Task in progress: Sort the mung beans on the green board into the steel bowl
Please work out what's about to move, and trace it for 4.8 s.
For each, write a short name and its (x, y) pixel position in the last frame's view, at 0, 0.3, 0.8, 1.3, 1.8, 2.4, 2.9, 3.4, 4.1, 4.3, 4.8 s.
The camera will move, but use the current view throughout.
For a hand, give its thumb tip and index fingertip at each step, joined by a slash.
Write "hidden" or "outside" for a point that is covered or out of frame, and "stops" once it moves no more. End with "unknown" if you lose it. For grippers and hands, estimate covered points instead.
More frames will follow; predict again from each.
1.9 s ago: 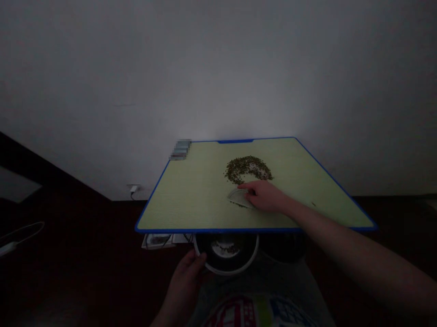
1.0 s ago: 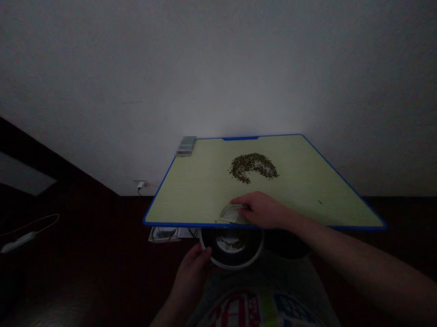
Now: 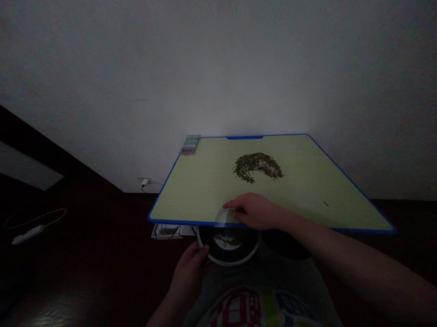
clear plastic protractor: (227, 218) (238, 220) (258, 188) (267, 186) (271, 181) (270, 185) (263, 184) (271, 183) (274, 182) (274, 179) (271, 184)
right hand: (235, 214)/(223, 207) (248, 217)/(234, 210) (263, 187)/(257, 179) (274, 186)/(269, 178) (278, 182)/(273, 175) (278, 187)/(273, 179) (269, 185)/(264, 177) (279, 184)/(275, 176) (281, 183)/(277, 175) (280, 181)/(276, 174) (280, 185)/(273, 178)

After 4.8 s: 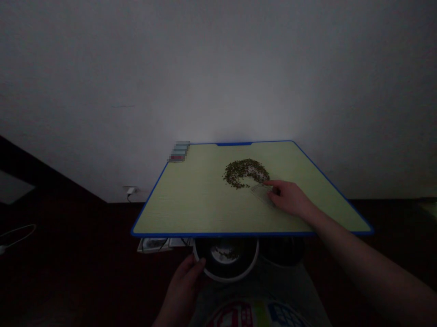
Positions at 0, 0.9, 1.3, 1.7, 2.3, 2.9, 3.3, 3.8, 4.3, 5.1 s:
clear plastic protractor: (261, 190) (260, 187) (258, 188) (261, 186) (259, 183) (256, 185) (257, 184) (260, 181) (254, 184) (255, 189)
right hand: (270, 191)/(263, 184) (267, 189)/(261, 182) (267, 189)/(261, 181) (268, 187)/(263, 180) (267, 185)/(260, 178) (263, 187)/(257, 179) (265, 185)/(260, 177) (266, 184)/(261, 177) (262, 186)/(255, 178) (263, 190)/(257, 183)

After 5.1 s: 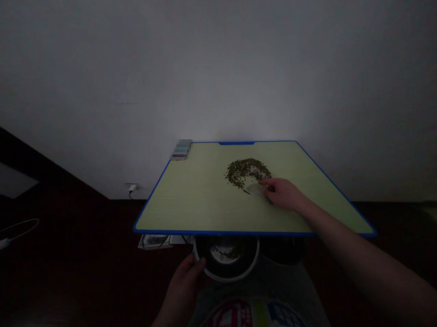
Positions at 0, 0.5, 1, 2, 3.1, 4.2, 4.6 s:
clear plastic protractor: (256, 189) (253, 188) (251, 187) (249, 188) (250, 187) (240, 191) (236, 198)
right hand: (264, 190)/(258, 183) (262, 189)/(256, 182) (259, 189)/(253, 181) (257, 189)/(252, 182) (257, 188)/(252, 180) (248, 189)/(241, 183) (246, 196)/(236, 188)

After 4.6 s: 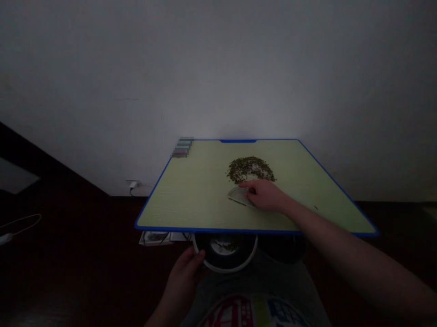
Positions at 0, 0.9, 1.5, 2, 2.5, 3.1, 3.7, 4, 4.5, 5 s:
steel bowl: (225, 247) (224, 247) (225, 246) (228, 248) (233, 253) (236, 256) (234, 253) stops
clear plastic protractor: (238, 195) (228, 218) (230, 228) (250, 204) (241, 191) (255, 187) (261, 185) (265, 186) (266, 183) (263, 187)
left hand: (207, 250)/(208, 245) (205, 250)/(207, 245) (206, 250)/(207, 246) (209, 250)/(211, 248) (214, 254)/(215, 251) (217, 256)/(218, 254) (214, 255)/(216, 251) (214, 255)/(216, 253) (214, 256)/(215, 250) (214, 254)/(217, 249)
right hand: (248, 194)/(238, 186) (237, 214)/(226, 206) (239, 226)/(225, 221) (258, 203)/(251, 193) (247, 192)/(242, 184) (260, 188)/(256, 179) (269, 186)/(265, 178) (273, 190)/(268, 182) (272, 185)/(268, 177) (271, 188)/(265, 180)

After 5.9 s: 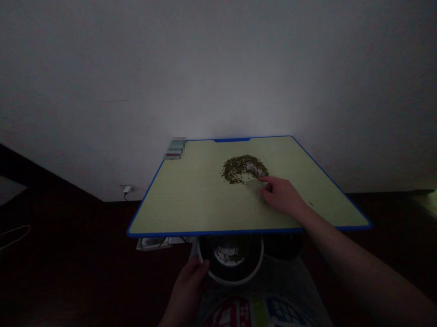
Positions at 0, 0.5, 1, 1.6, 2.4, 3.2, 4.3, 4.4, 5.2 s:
clear plastic protractor: (255, 186) (249, 188) (252, 184) (251, 183) (249, 183) (248, 181) (247, 180) (246, 179) (242, 179)
right hand: (264, 188)/(258, 180) (257, 188)/(252, 180) (258, 186)/(254, 178) (257, 184)/(252, 176) (256, 184)/(251, 177) (256, 183)/(250, 175) (253, 183)/(247, 174) (252, 182)/(246, 173) (250, 179)/(242, 170)

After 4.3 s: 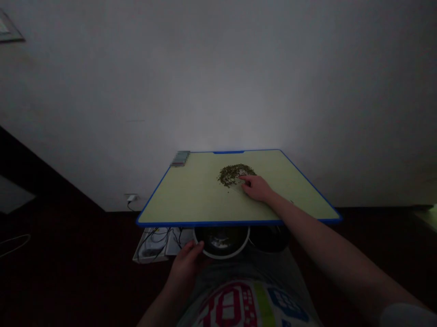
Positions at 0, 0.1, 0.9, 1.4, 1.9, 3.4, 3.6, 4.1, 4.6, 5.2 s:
clear plastic protractor: (238, 183) (237, 182) (234, 182) (235, 182) (235, 182) (229, 182) (228, 180) (225, 183) (222, 192) (218, 206)
right hand: (244, 185)/(238, 178) (243, 184)/(238, 178) (241, 182)/(235, 175) (241, 183)/(235, 176) (242, 184)/(235, 177) (236, 182)/(231, 175) (235, 182)/(229, 174) (231, 181)/(225, 176) (228, 190)/(220, 185) (227, 202)/(218, 197)

